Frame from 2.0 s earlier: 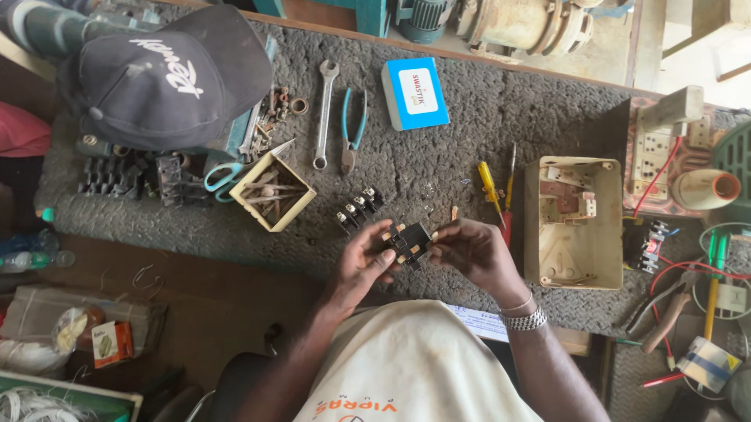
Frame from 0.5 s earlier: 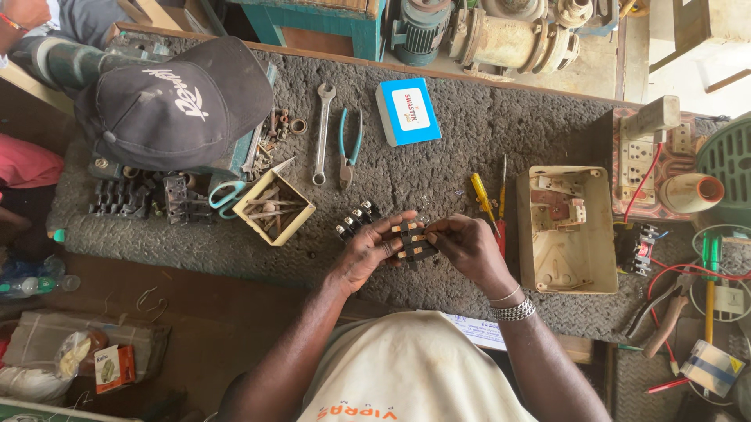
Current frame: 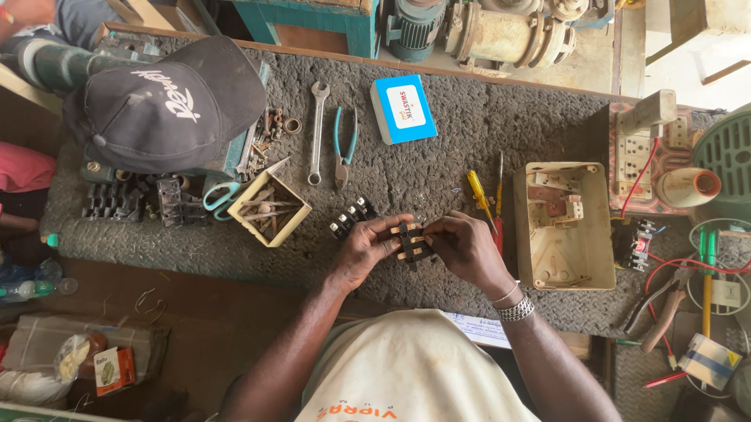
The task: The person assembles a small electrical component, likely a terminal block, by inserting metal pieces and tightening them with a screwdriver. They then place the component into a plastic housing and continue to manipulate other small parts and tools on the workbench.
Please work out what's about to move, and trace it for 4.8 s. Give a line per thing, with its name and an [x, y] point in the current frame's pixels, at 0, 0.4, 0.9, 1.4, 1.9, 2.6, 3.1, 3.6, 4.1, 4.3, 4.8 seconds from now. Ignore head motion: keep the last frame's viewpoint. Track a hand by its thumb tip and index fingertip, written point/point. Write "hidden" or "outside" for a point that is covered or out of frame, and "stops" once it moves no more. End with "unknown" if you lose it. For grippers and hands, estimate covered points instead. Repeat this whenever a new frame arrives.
black contact carrier with copper contacts: [411, 241] [394, 234] [418, 228] [408, 211] [400, 210] [433, 202] [452, 205] [441, 191] [451, 192] stops
small copper contact strip: [417, 239] [393, 233] hidden hidden hidden hidden hidden hidden hidden hidden hidden
small copper contact strip: [442, 218] [442, 218] [442, 218] [442, 218] [442, 218] [442, 218] [480, 191] [458, 206] [458, 210] stops
left hand: [401, 244]/[410, 219] [390, 235]/[397, 215] [410, 230]/[420, 212] [402, 214]/[411, 197] [397, 209]/[403, 197] [421, 220]/[424, 186] [442, 228]/[442, 197] [436, 212]/[433, 176] [444, 210]/[440, 177] [445, 210]/[441, 178] [443, 215]/[440, 183]
right hand: [429, 239]/[429, 233] [413, 235]/[404, 225] [445, 240]/[430, 217] [419, 210]/[417, 201] [415, 204]/[412, 199] [488, 187]/[487, 178] [478, 197]/[480, 188] [469, 205]/[463, 203] [468, 207]/[465, 210] [464, 209]/[463, 211] [464, 214]/[463, 209]

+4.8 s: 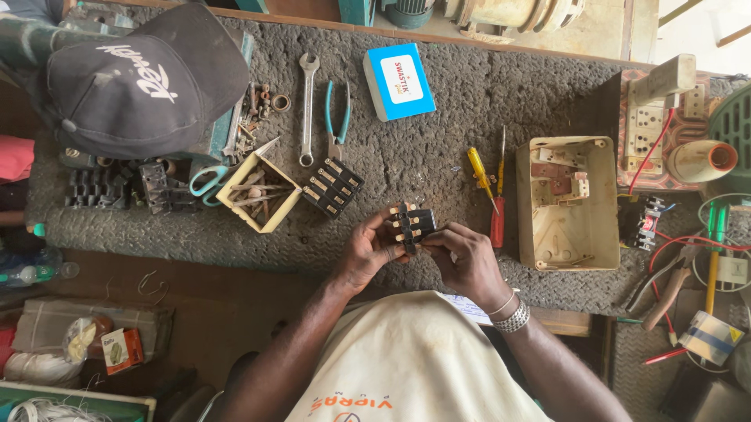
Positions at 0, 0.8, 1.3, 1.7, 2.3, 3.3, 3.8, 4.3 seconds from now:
black contact carrier with copper contacts: [412, 225] [394, 232] [400, 223] [415, 226] [491, 235] [679, 133] [664, 131] [664, 131]
small copper contact strip: [417, 245] [401, 252] [399, 247] hidden hidden hidden hidden hidden
yellow tester screwdriver: [481, 173] [481, 173] [481, 173] [481, 173] [481, 173] [481, 173] [538, 273] [400, 364]
left hand: [405, 247]/[404, 206] [384, 252]/[383, 210] [390, 244]/[388, 201] [397, 247]/[399, 200] [490, 274]/[490, 253] [429, 411]/[431, 380] [398, 388]/[413, 355] [388, 393]/[405, 360]
right hand: [430, 247]/[427, 242] [406, 255]/[401, 250] [409, 242]/[405, 247] [461, 237]/[452, 207] [519, 270]/[523, 225] [664, 145]/[717, 119] [542, 291]/[548, 277] [514, 317]/[521, 263]

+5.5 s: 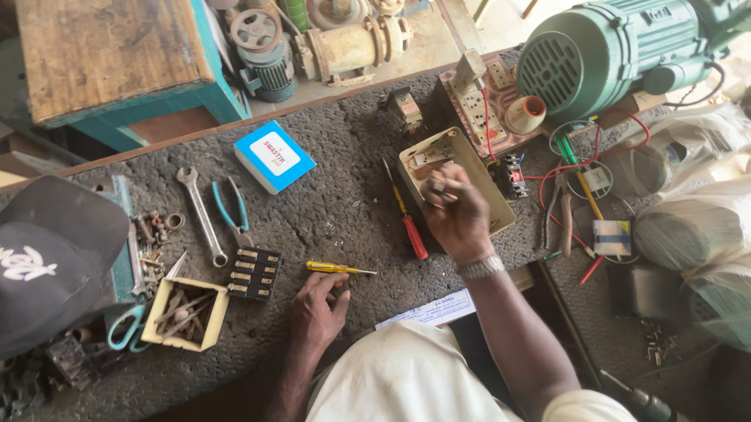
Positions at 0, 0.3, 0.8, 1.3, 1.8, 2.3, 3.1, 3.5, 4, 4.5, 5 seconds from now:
black four-pole terminal block: [253, 273] [253, 273] [253, 273] [253, 273] [253, 273] [253, 273] [253, 273] [302, 277] [373, 277] [375, 280] [374, 294]
yellow tester screwdriver: [334, 268] [334, 268] [332, 259] [325, 260] [344, 256] [389, 196] [418, 190] [418, 190] [418, 190] [418, 190] [410, 171]
red-handled screwdriver: [411, 227] [411, 227] [411, 227] [411, 227] [411, 227] [411, 227] [411, 227] [411, 227] [411, 227] [430, 245] [447, 261]
left hand: [348, 294]/[345, 274] [341, 288]/[333, 275] [337, 286]/[330, 262] [329, 285]/[322, 261] [348, 271]/[342, 255] [382, 222]/[389, 192] [317, 297]/[292, 285] [329, 311]/[307, 298] [376, 292]/[368, 271] [373, 289]/[360, 278] [360, 302]/[357, 292]
right hand: [448, 182]/[445, 178] [453, 263]/[454, 256] [689, 358]/[681, 348] [691, 337]/[695, 330] [661, 301]/[670, 300] [517, 257]/[517, 250] [354, 293]/[332, 238] [322, 298]/[304, 230] [403, 298]/[404, 244] [431, 242]/[428, 204] [417, 206]/[407, 179]

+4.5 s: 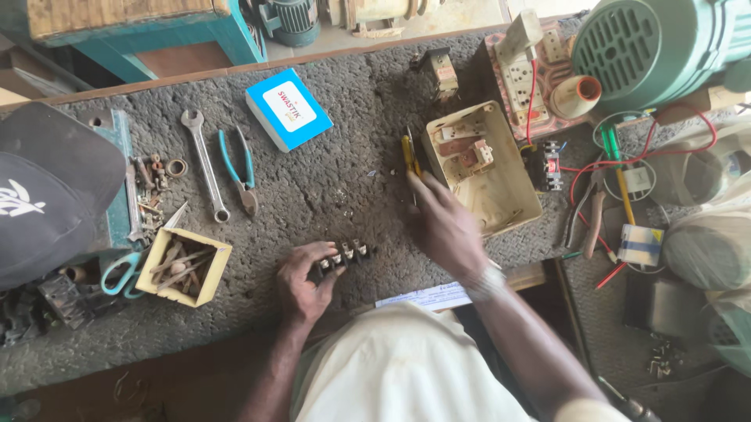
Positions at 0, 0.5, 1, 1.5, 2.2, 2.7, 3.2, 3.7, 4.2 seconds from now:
black four-pole terminal block: [343, 256] [342, 269] [338, 254] [314, 260] [277, 285] stops
yellow tester screwdriver: [408, 156] [404, 140] [630, 147] [606, 164] stops
red-handled screwdriver: [426, 225] [430, 244] [591, 234] [585, 227] stops
beige starter housing box: [482, 168] [482, 168] [482, 168] [482, 168] [475, 174] [397, 203] [385, 211] stops
brown insulating plate: [454, 148] [454, 148] [454, 148] [454, 148] [454, 148] [454, 148] [454, 148] [374, 179] [378, 182]
left hand: [344, 264]/[332, 250] [330, 275]/[327, 263] [333, 264]/[314, 233] [314, 269]/[302, 252] [284, 294]/[257, 277] [366, 243]/[355, 227] [329, 207]/[337, 184] [355, 170]/[351, 181] [353, 179]/[349, 179]
right hand: [416, 222]/[418, 180] [408, 180]/[402, 148] [604, 170]/[622, 153] [599, 165]/[615, 147] [510, 220]/[519, 215] [437, 247]/[446, 239] [375, 247]/[353, 232] [386, 260]/[371, 241] [391, 255]/[381, 242]

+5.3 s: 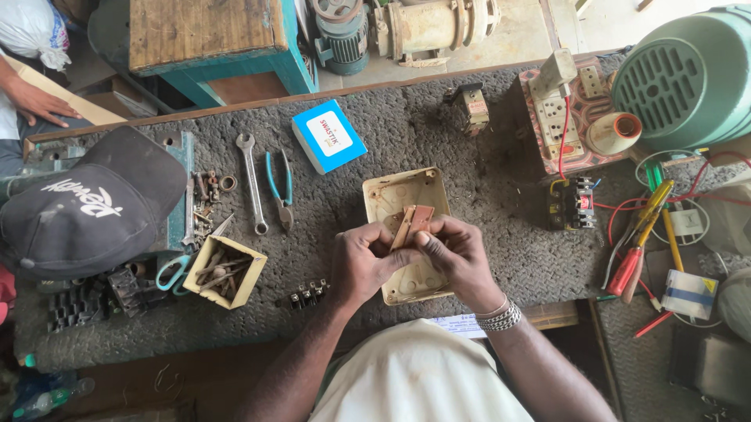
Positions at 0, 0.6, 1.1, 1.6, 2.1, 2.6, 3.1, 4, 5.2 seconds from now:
brown insulating plate: [419, 223] [410, 236] [410, 247] [394, 276] [393, 278] [402, 272] [400, 270] [401, 274] [386, 259]
small white plate with holes: [402, 230] [393, 243] [388, 246] [393, 239] [398, 266] [407, 258] [403, 257] hidden hidden
left hand: [420, 253]/[392, 253] [395, 247]/[392, 247] [404, 254]/[404, 250] [387, 239]/[405, 233] [399, 264]/[415, 266] [398, 263]/[411, 268] [394, 266]/[407, 276] [395, 269]/[408, 281] [394, 275]/[393, 250]
right hand: [420, 237]/[419, 237] [427, 252]/[418, 247] [415, 256]/[414, 250] [417, 273]/[409, 266] [412, 276]/[417, 259] [433, 257]/[431, 244] [431, 254]/[425, 244] [430, 255]/[424, 247] [410, 273]/[413, 248]

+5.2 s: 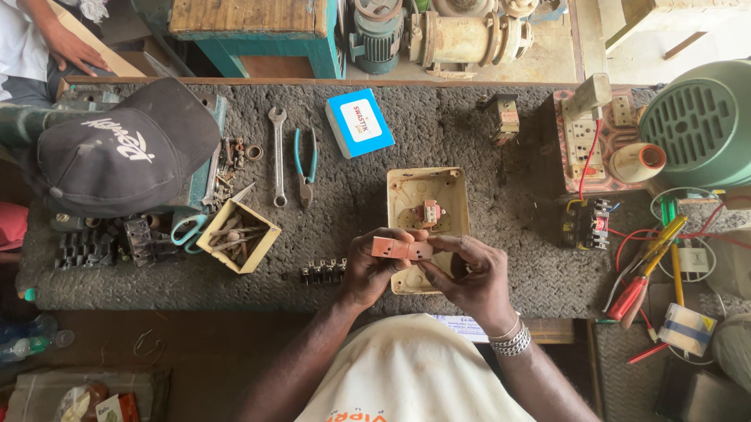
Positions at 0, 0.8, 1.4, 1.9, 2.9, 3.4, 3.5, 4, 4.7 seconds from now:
black four-pole terminal block: [324, 272] [335, 266] [341, 262] [375, 231] [375, 231] [375, 231] [375, 231] [375, 231] [382, 246]
brown insulating plate: [401, 249] [393, 252] [311, 241] [320, 221] [327, 186] [340, 190] [342, 194] [346, 188] [350, 202]
thin pale pin: hidden [403, 256] hidden hidden [385, 254] [389, 253] [392, 257] hidden hidden
left hand: [409, 264]/[411, 241] [376, 263]/[373, 247] [314, 256]/[306, 243] [331, 233]/[317, 219] [340, 202]/[326, 186] [354, 204]/[338, 189] [355, 207]/[339, 192] [358, 206]/[341, 189] [363, 220]/[348, 202]
right hand: [424, 265]/[432, 240] [414, 267]/[417, 239] [367, 261]/[360, 240] [400, 248]/[388, 241] [397, 276]/[390, 266] [393, 272]/[392, 268] [391, 268]/[397, 262] [395, 268]/[411, 231] [394, 272]/[402, 230]

